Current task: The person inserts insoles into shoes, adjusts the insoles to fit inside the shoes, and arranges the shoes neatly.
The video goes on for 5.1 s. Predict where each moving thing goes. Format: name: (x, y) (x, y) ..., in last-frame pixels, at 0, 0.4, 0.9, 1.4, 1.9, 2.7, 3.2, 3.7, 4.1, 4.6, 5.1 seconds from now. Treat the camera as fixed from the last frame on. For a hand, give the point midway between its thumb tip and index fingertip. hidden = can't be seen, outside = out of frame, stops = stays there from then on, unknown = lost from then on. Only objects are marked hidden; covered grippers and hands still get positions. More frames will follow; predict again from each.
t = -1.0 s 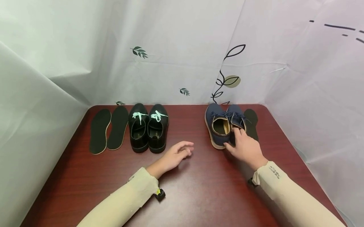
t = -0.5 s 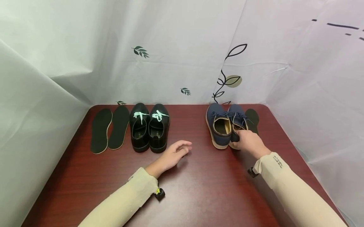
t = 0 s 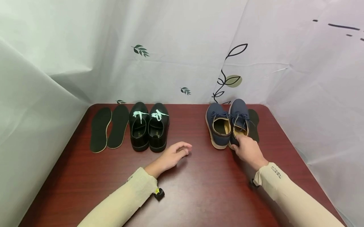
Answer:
navy blue lace-up shoe: (239, 122) (239, 122) (245, 114) (228, 115) (206, 126) (190, 145) (190, 149) stops
left hand: (188, 150) (187, 152) (186, 151) (188, 145) (188, 140) (182, 154) (182, 155) (181, 152) (182, 147) (185, 139) (189, 146)
right hand: (233, 147) (235, 148) (240, 143) (228, 151) (211, 164) (193, 184) (189, 185) (186, 182) stops

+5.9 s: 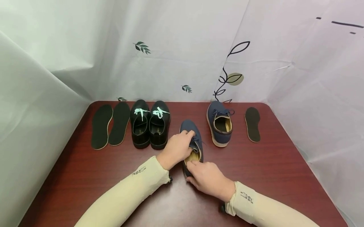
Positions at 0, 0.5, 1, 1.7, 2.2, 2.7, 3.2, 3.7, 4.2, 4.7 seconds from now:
right hand: (186, 178) (187, 178) (185, 173) (190, 150) (193, 149) (195, 146) (198, 144) (238, 125) (250, 125) (248, 131)

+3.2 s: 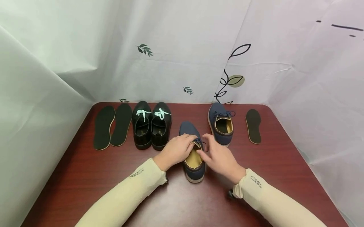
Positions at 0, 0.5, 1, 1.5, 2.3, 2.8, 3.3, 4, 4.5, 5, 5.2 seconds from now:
dark insole: (254, 126) (254, 126) (253, 125) (255, 130) (254, 130) (254, 132) (254, 134) (257, 135) (257, 130) (233, 156) (225, 167)
right hand: (199, 145) (239, 127) (251, 127) (249, 132) (249, 127) (249, 129) (252, 134) (255, 133) (255, 123) (226, 151) (217, 163)

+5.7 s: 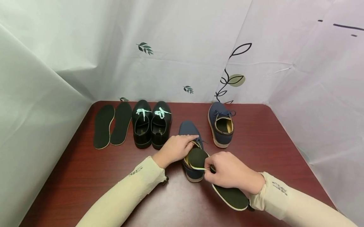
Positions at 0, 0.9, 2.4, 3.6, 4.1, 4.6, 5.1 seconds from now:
dark insole: (218, 179) (204, 170) (199, 168) (195, 161) (193, 159) (192, 158) (193, 156)
right hand: (207, 175) (195, 164) (189, 162) (195, 163) (190, 163) (194, 164) (190, 158)

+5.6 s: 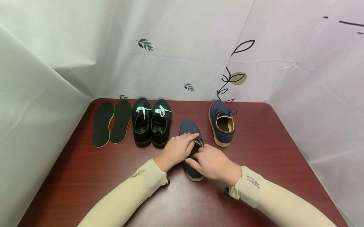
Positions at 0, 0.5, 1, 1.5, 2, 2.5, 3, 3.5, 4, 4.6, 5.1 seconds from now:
navy blue lace-up shoe: (193, 148) (193, 149) (193, 149) (193, 149) (193, 149) (194, 148) (194, 147) (194, 146) (194, 147) (199, 141) (215, 125)
dark insole: (194, 153) (193, 155) (194, 155) (194, 155) (195, 155) (196, 156) (196, 159) (196, 158) (196, 158) (202, 157) (218, 143)
left hand: (194, 139) (195, 138) (195, 139) (195, 140) (195, 140) (195, 141) (181, 131) (180, 134) (181, 135) (180, 129) (189, 113)
right hand: (190, 164) (191, 171) (192, 177) (196, 179) (191, 177) (192, 180) (193, 183) (193, 184) (192, 185) (204, 179) (221, 166)

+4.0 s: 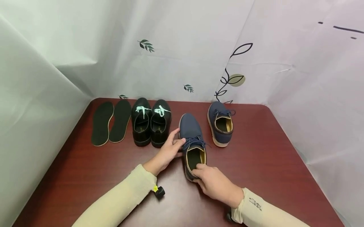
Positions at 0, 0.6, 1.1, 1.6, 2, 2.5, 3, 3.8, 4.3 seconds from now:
navy blue lace-up shoe: (193, 146) (198, 140) (214, 124) (232, 116) (245, 113) (253, 116) (244, 125) stops
dark insole: (195, 158) (201, 156) (217, 142) (233, 133) (246, 128) (253, 123) (244, 127) (241, 126) (241, 127)
left hand: (180, 134) (179, 128) (189, 112) (210, 108) (213, 114) (205, 126) (200, 132) (196, 142) (186, 150)
right hand: (191, 183) (202, 178) (220, 164) (232, 154) (241, 149) (246, 141) (240, 144) (236, 139) (218, 140)

